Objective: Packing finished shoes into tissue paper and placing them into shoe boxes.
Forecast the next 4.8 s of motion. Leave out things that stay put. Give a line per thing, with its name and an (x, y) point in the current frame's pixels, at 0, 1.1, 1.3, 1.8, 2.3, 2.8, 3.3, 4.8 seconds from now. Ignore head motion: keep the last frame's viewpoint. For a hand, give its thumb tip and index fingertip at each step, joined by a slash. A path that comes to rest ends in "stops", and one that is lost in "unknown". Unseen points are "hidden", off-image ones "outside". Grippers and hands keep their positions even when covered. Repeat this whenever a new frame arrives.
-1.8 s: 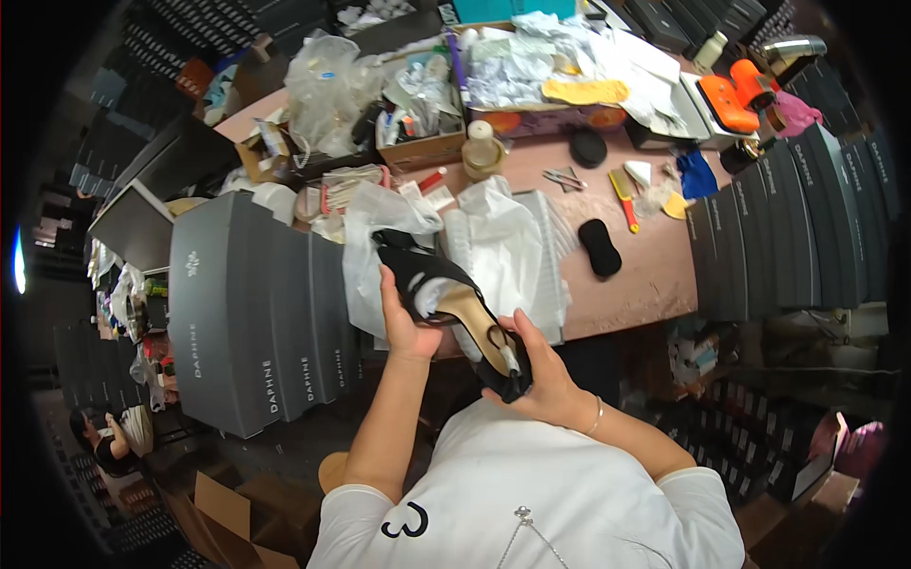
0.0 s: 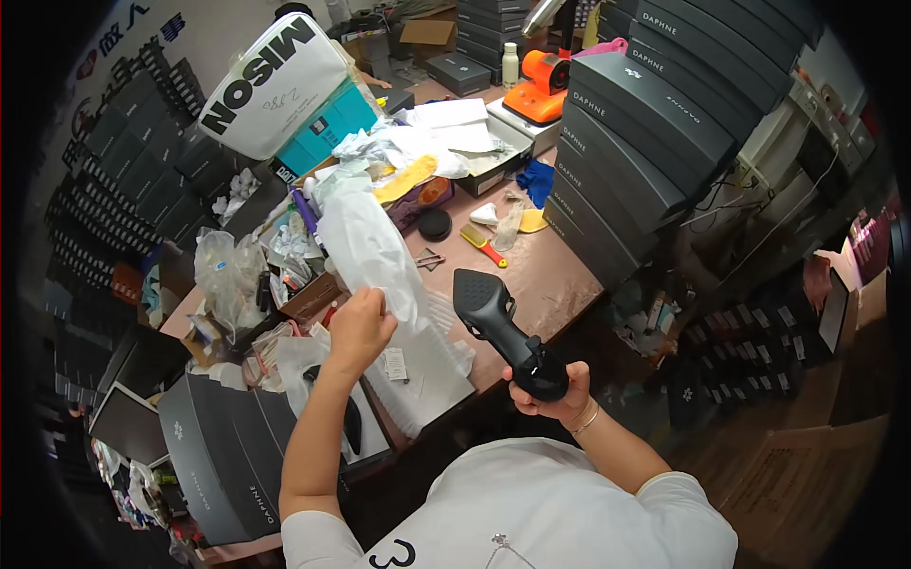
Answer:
black high-heeled shoe: (510, 334) (497, 375) (484, 367) (496, 304) (525, 272) stops
black high-heeled shoe: (343, 413) (343, 413) (343, 413) (343, 413) (330, 391) (407, 404) (384, 368) (433, 386)
white translucent shoe bag: (370, 259) (436, 334) (420, 326) (500, 310) (524, 272) stops
white translucent shoe bag: (303, 370) (303, 370) (303, 370) (303, 370) (303, 370) (312, 364) (309, 368) (354, 391)
left hand: (385, 315)/(378, 312) (407, 392)/(394, 374) (423, 370)/(415, 349) (552, 398)/(566, 375) (357, 416)/(342, 414) (306, 338)/(296, 334) (332, 393)/(328, 377) (357, 391)/(349, 375)
right hand: (577, 368)/(510, 361) (502, 375)/(482, 363) (475, 353)/(457, 358) (473, 322)/(478, 290) (492, 364)/(473, 342) (466, 387)/(455, 385) (446, 331)/(412, 358) (491, 338)/(458, 356)

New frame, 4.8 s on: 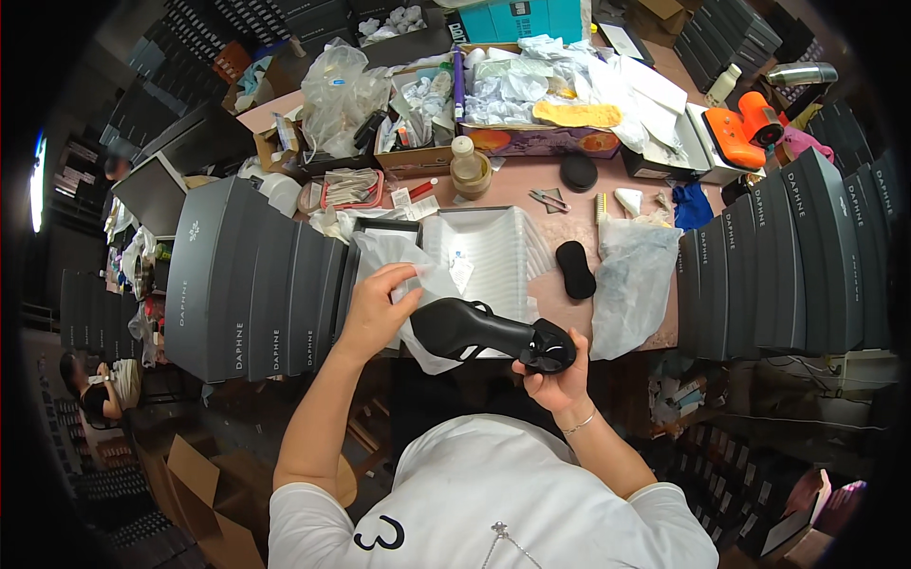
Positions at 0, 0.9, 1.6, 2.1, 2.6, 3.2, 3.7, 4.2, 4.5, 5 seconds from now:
black high-heeled shoe: (633, 282) (633, 282) (633, 282) (633, 282) (633, 282) (633, 282) (633, 282) (633, 282) (633, 283) (594, 280)
black high-heeled shoe: (491, 336) (512, 310) (516, 284) (424, 260) (623, 334) (461, 292) (492, 329) hidden hidden hidden
white translucent shoe bag: (633, 282) (633, 282) (633, 282) (633, 282) (633, 282) (633, 282) (633, 282) (633, 282) (633, 283) (593, 287)
white translucent shoe bag: (410, 292) (422, 289) (531, 290) (419, 268) (610, 342) (461, 292) (492, 329) hidden hidden hidden
white ribbed foam sheet: (491, 263) (491, 263) (491, 263) (491, 263) (491, 263) (486, 287) (451, 298) (482, 282) (501, 268) (495, 256)
small white tags and packets: (458, 270) hidden hidden hidden (465, 262) (479, 256) (468, 248) hidden hidden hidden
left hand: (413, 294)/(414, 271) (463, 312)/(475, 270) (550, 429)/(553, 369) (434, 337)/(407, 311) (470, 294)/(477, 286) (428, 342)/(440, 343) (417, 355)/(417, 337) (478, 318)/(479, 288) (543, 313)/(544, 299) (546, 244)/(584, 262)
right hand: (574, 327)/(534, 324) (581, 310)/(547, 302) (523, 286)/(512, 260) (531, 334)/(482, 322) (593, 360)/(601, 336) (464, 332)/(476, 315) (475, 274)/(472, 262) (640, 360)/(671, 335) (660, 302)/(657, 295) (607, 347)/(592, 337)

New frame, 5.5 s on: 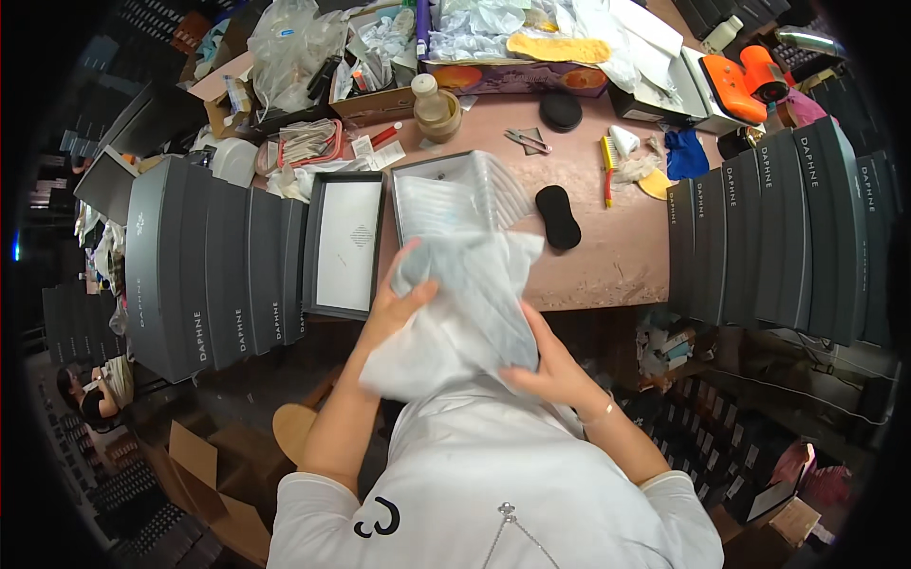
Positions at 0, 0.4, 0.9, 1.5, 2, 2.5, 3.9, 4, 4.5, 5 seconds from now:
black high-heeled shoe: (470, 299) (450, 233) (441, 243) (434, 226) hidden hidden hidden hidden hidden hidden
white translucent shoe bag: (458, 310) (450, 233) (441, 243) (433, 218) hidden hidden hidden hidden hidden hidden
gray shoe box base: (444, 213) (444, 213) (444, 213) (444, 213) (444, 213) (436, 259) (848, 207) (848, 207) hidden hidden
gray DAPHNE box lid: (344, 243) (344, 243) (344, 243) (346, 237) (313, 230) (436, 252) (869, 188) (869, 188) hidden hidden
white ribbed foam sheet: (463, 199) (487, 208) (495, 232) (425, 256) (426, 246) (366, 211) hidden hidden hidden hidden
gray shoe box base: hidden hidden hidden hidden (207, 262) (207, 262) (207, 262) (207, 262) (207, 262) (404, 264)
gray DAPHNE box lid: (145, 267) (145, 267) (145, 267) (145, 267) (145, 267) (145, 267) hidden hidden (163, 266) (408, 253)
left hand: (434, 286)/(425, 245) (475, 240)/(451, 221) (466, 272)/(445, 239) (378, 279)/(366, 261) (318, 296)/(319, 280) (397, 276)/(387, 263) (799, 271)/(768, 267) (794, 312)/(778, 312) (121, 281)/(96, 280) (369, 295)/(363, 279)
right hand: (504, 373)/(514, 301) (501, 280)/(499, 273) (502, 284)/(498, 289) (436, 308)/(443, 243) (433, 308)/(426, 240) (462, 267)/(482, 242) (790, 352)/(788, 334) (756, 352)/(755, 334) (406, 308)/(397, 302) (438, 301)/(458, 260)

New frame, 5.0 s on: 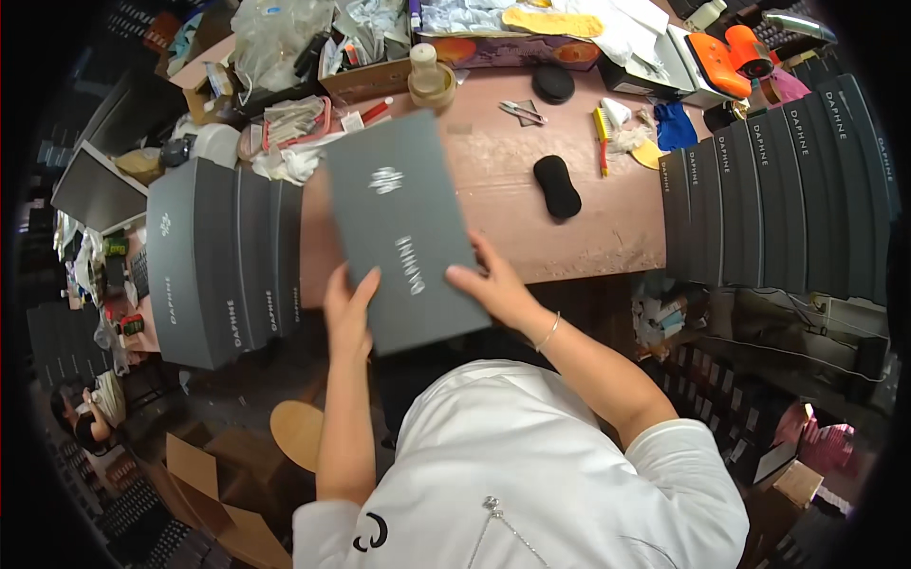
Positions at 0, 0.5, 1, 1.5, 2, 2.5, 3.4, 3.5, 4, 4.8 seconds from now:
gray shoe box base: (407, 239) (469, 237) stops
gray DAPHNE box lid: (406, 230) (388, 220) (349, 239) stops
white ribbed foam sheet: hidden (475, 234) (467, 241) (402, 234) (373, 244) (373, 244) (373, 244) (373, 244) (401, 241) (430, 238)
small white tags and packets: hidden hidden hidden (468, 225) (471, 229) (418, 272) (425, 261) (433, 263) (445, 231) (452, 177)
shoe wrapped in white bag: hidden hidden hidden (456, 212) (456, 212) (465, 222) (582, 215) (604, 208) (622, 201) (622, 201)
left hand: (374, 272)/(365, 258) (338, 238)/(342, 217) (504, 374)/(496, 369) (498, 299)/(496, 280) (435, 256)/(442, 244) (411, 261)/(428, 251) (421, 265)/(429, 253) (430, 263)/(435, 251) (458, 239)/(437, 237) (433, 251)/(425, 242)
right hand: (449, 274)/(464, 233) (400, 329)/(393, 297) (485, 281)/(490, 262) (368, 332)/(349, 314) (472, 254)/(467, 214) (475, 235)/(473, 217) (577, 263)/(574, 260) (597, 246)/(599, 246) (492, 260)/(490, 247) (480, 287)/(490, 243)

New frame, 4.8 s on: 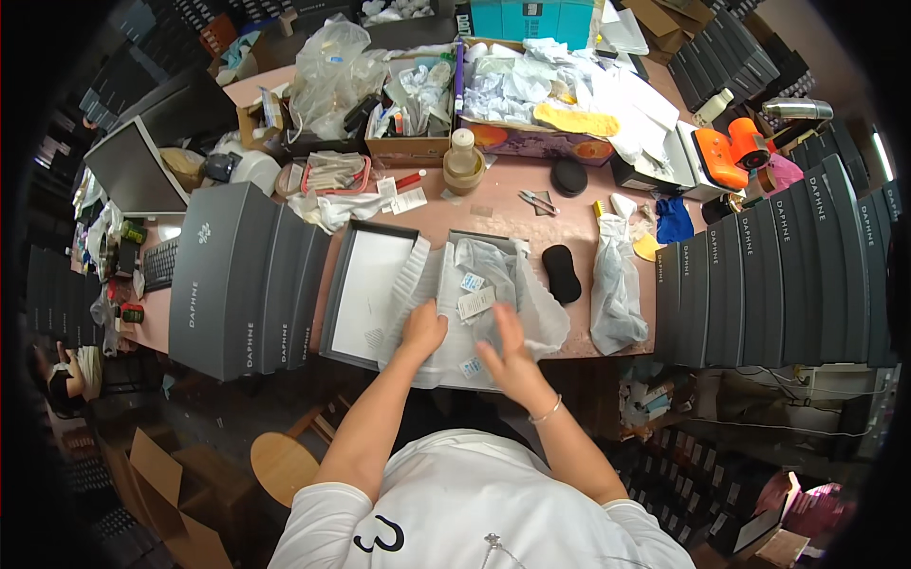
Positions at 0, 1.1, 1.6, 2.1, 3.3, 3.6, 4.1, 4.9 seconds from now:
white ribbed foam sheet: (441, 306) (529, 271) stops
black pointed slingback shoe: (491, 284) (462, 266) (438, 316) (423, 337) (421, 361) (433, 354) (403, 334) (401, 337)
white translucent shoe bag: (491, 277) (463, 261) (445, 323) (421, 326) (363, 231) stops
crumpled paper stuffing wad: hidden hidden hidden hidden (464, 359) (434, 332) (462, 277) (458, 265)
white curved toe insert: hidden hidden hidden hidden hidden hidden (402, 317) (456, 256)
left hand: (440, 318)/(434, 309) (443, 330)/(445, 325) (431, 293)/(458, 292) (406, 309)/(434, 308) (426, 300)/(456, 336) (396, 322)/(444, 344) (365, 314)/(411, 321) (358, 324)/(401, 327)
right hand: (482, 353)/(496, 316) (483, 250)/(474, 206) (480, 313)/(485, 274) (462, 308)/(467, 302) (499, 371)/(478, 364) (451, 350)/(450, 338) (454, 303)/(464, 297) (422, 348)/(423, 335)

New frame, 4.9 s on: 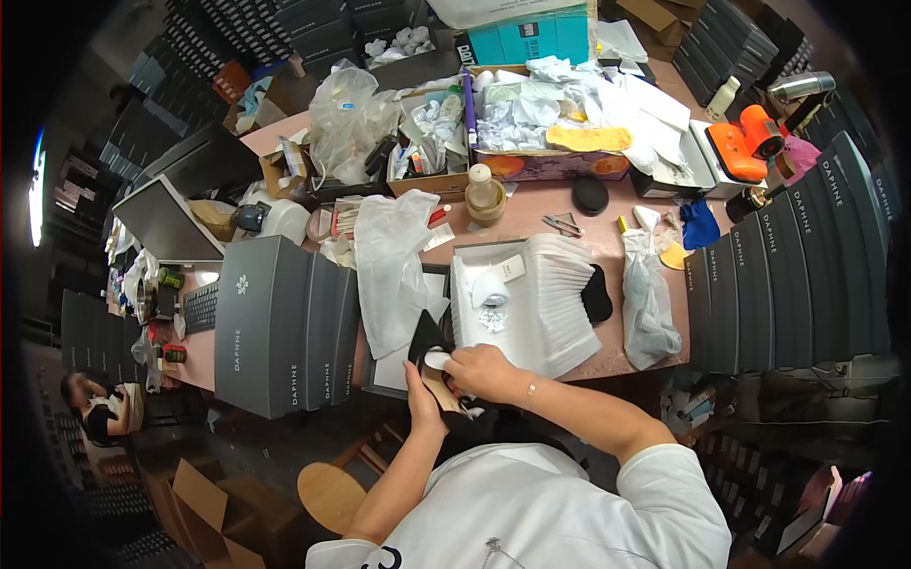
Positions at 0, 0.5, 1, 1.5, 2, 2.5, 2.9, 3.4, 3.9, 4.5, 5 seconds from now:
black pointed slingback shoe: (438, 370) (443, 375) (453, 412) (433, 412) (423, 388) (439, 389) (443, 368) (432, 371) (457, 384) (428, 320) (428, 320)
crumpled paper stuffing wad: (491, 296) (491, 296) (491, 296) (491, 296) (491, 296) (491, 296) (491, 296) (487, 294) (463, 365) hidden hidden
white curved toe insert: (488, 286) (488, 286) (488, 286) (488, 286) (488, 286) (489, 284) (449, 362) (431, 353) (460, 357) hidden hidden
white teardrop foam pad: (437, 361) (504, 327) (504, 327) (504, 327) (475, 347) (437, 376) hidden hidden hidden hidden hidden
left hand: (396, 360)/(438, 360) (412, 366)/(432, 351) (425, 353)/(435, 349) (400, 356)/(427, 349) (390, 374)/(432, 363) (440, 383)/(453, 383) (426, 362)/(458, 361) (419, 364)/(443, 363) (446, 375)/(475, 382) (443, 445)/(550, 444) unknown
right hand: (459, 379)/(459, 367) (419, 365)/(418, 357) (432, 427)/(431, 404) (463, 425)/(449, 427) (499, 358)/(494, 352) (499, 295)/(494, 281) (456, 354)/(443, 332) (483, 317)/(484, 292) (458, 371)/(468, 326) (630, 330)/(649, 304) (629, 335)/(627, 330)

